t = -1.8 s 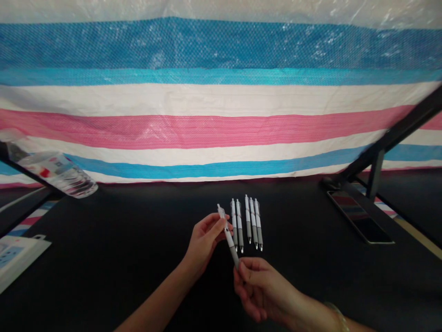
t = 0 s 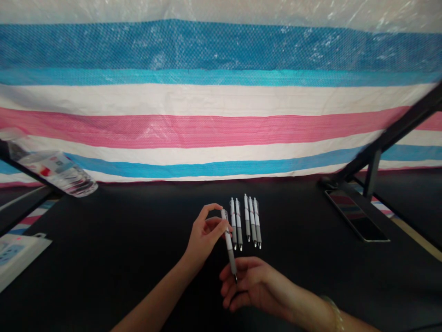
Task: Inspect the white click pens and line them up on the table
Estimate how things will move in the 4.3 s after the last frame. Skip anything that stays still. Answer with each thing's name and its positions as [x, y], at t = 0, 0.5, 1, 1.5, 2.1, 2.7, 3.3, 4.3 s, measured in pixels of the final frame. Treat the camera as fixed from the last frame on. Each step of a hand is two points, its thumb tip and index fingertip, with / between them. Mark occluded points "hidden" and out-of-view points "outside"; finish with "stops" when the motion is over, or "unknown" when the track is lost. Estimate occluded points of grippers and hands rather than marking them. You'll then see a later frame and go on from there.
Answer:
white click pen with grey grip: [229, 243] [226, 231] [237, 230] [228, 223] stops
white click pen with grey grip: [247, 218] [247, 218] [247, 218] [247, 218] [244, 218] [267, 226] [226, 230] [227, 247]
left hand: [230, 221]/[222, 210] [224, 207]/[217, 196] [231, 221]/[234, 210] [240, 254]/[246, 238] [238, 249]/[244, 236] [238, 244]/[239, 230] [220, 219]/[222, 219] [223, 218]/[224, 229]
right hand: [242, 291]/[223, 280] [242, 299]/[223, 292] [246, 291]/[237, 287] [254, 249]/[244, 242] [244, 251]/[244, 255] [280, 231]/[287, 231] [241, 255]/[231, 254] [233, 268]/[231, 283]

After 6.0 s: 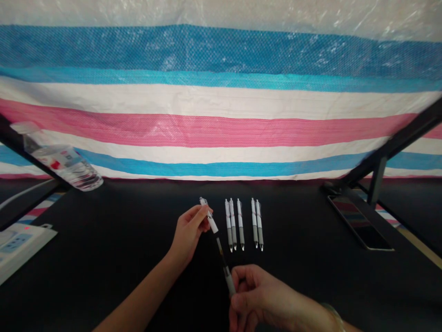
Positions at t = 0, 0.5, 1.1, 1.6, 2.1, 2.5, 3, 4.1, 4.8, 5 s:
white click pen with grey grip: [217, 237] [225, 245] [228, 248] [224, 243] [224, 242] [224, 242] [226, 244] [228, 237] [226, 241] [226, 240]
left hand: [210, 206]/[212, 213] [224, 216]/[224, 226] [225, 221]/[227, 234] [219, 217]/[222, 227] [220, 217]/[223, 227] [220, 217]/[223, 227] [223, 220]/[225, 231] [230, 224]/[232, 213] [230, 225]/[222, 204] [228, 223]/[221, 205]
right hand: [229, 306]/[231, 295] [231, 295]/[234, 284] [234, 265]/[230, 282] [235, 261]/[225, 280] [233, 269]/[230, 278] [232, 269]/[233, 282] [232, 267]/[235, 298] [237, 255]/[225, 282] [236, 261]/[216, 286] [242, 299]/[216, 283]

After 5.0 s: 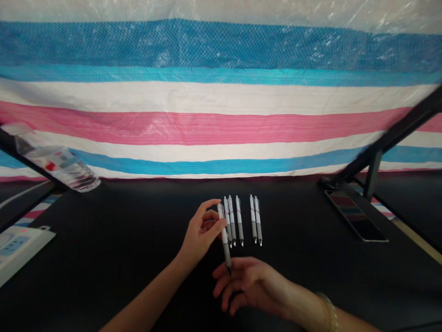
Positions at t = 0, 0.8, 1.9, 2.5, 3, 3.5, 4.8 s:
white click pen with grey grip: [224, 236] [221, 231] [225, 218] stops
white click pen with grey grip: [253, 219] [253, 219] [253, 219] [246, 219] [246, 223] [226, 234] [224, 242]
left hand: [227, 220]/[220, 202] [223, 214]/[215, 199] [241, 258]/[245, 231] [243, 247]/[244, 234] [226, 217]/[228, 212] [220, 214]/[223, 211] [225, 220]/[226, 219]
right hand: [242, 293]/[216, 279] [247, 307]/[214, 285] [263, 245]/[246, 237] [249, 247]/[243, 251] [269, 238]/[278, 241] [238, 254]/[222, 250] [233, 256]/[221, 270]

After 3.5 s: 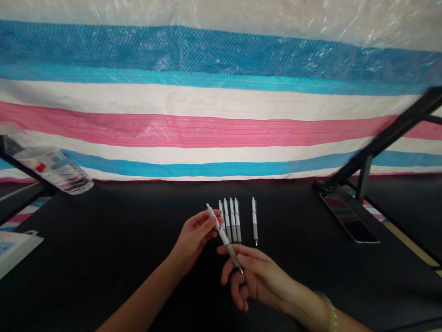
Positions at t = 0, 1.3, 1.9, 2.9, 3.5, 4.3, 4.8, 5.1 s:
white click pen with grey grip: [224, 238] [223, 246] [224, 248] [223, 247] [220, 249] [223, 251] [224, 251] [221, 242]
left hand: [218, 217]/[220, 214] [223, 223]/[224, 222] [226, 225]/[227, 223] [224, 222]/[226, 221] [222, 220]/[225, 219] [225, 225]/[223, 226] [223, 227]/[224, 228] [218, 220]/[218, 221]
right hand: [236, 258]/[220, 253] [231, 260]/[218, 274] [228, 270]/[222, 274] [227, 276]/[220, 276] [227, 297]/[225, 294] [228, 295]/[226, 289] [229, 269]/[220, 286] [229, 266]/[227, 277]

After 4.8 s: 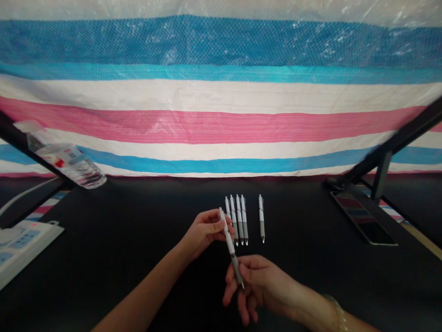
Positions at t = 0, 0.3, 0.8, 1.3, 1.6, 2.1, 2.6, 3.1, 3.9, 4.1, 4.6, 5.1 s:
white click pen with grey grip: [231, 247] [228, 238] [225, 237] [225, 236] [225, 237] [228, 235] [225, 237] [225, 235] [221, 227] [221, 222] [226, 224] [226, 224]
white click pen with grey grip: [262, 219] [262, 219] [262, 219] [262, 219] [262, 219] [262, 219] [262, 219] [262, 219] [262, 219] [262, 219] [262, 216] [268, 198]
left hand: [229, 223]/[230, 224] [224, 216]/[225, 217] [223, 215]/[222, 215] [222, 213]/[221, 214] [222, 214]/[222, 215] [224, 215]/[224, 215] [226, 214]/[220, 204] [225, 212]/[219, 200] [220, 208]/[214, 195] [220, 209]/[215, 196] [220, 216]/[224, 207] [218, 211]/[219, 219]
right hand: [236, 264]/[227, 281] [236, 262]/[233, 272] [236, 260]/[226, 272] [234, 266]/[233, 275] [234, 266]/[233, 275] [235, 261]/[237, 289] [247, 297]/[221, 277] [247, 298]/[221, 279] [247, 301]/[220, 285] [248, 305]/[222, 292] [258, 224]/[270, 236] [273, 209]/[274, 221]

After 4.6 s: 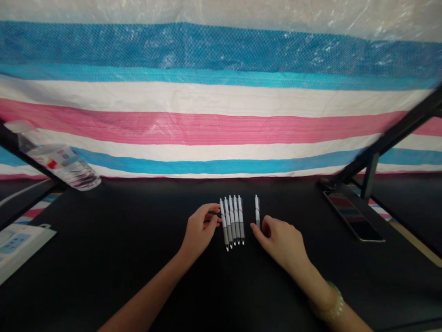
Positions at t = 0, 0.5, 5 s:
white click pen with grey grip: [258, 216] [264, 197] [229, 233]
left hand: [217, 216]/[221, 208] [215, 211]/[216, 219] [205, 226]/[202, 255]
right hand: [254, 224]/[265, 235] [268, 209]/[269, 220] [257, 233]/[250, 231]

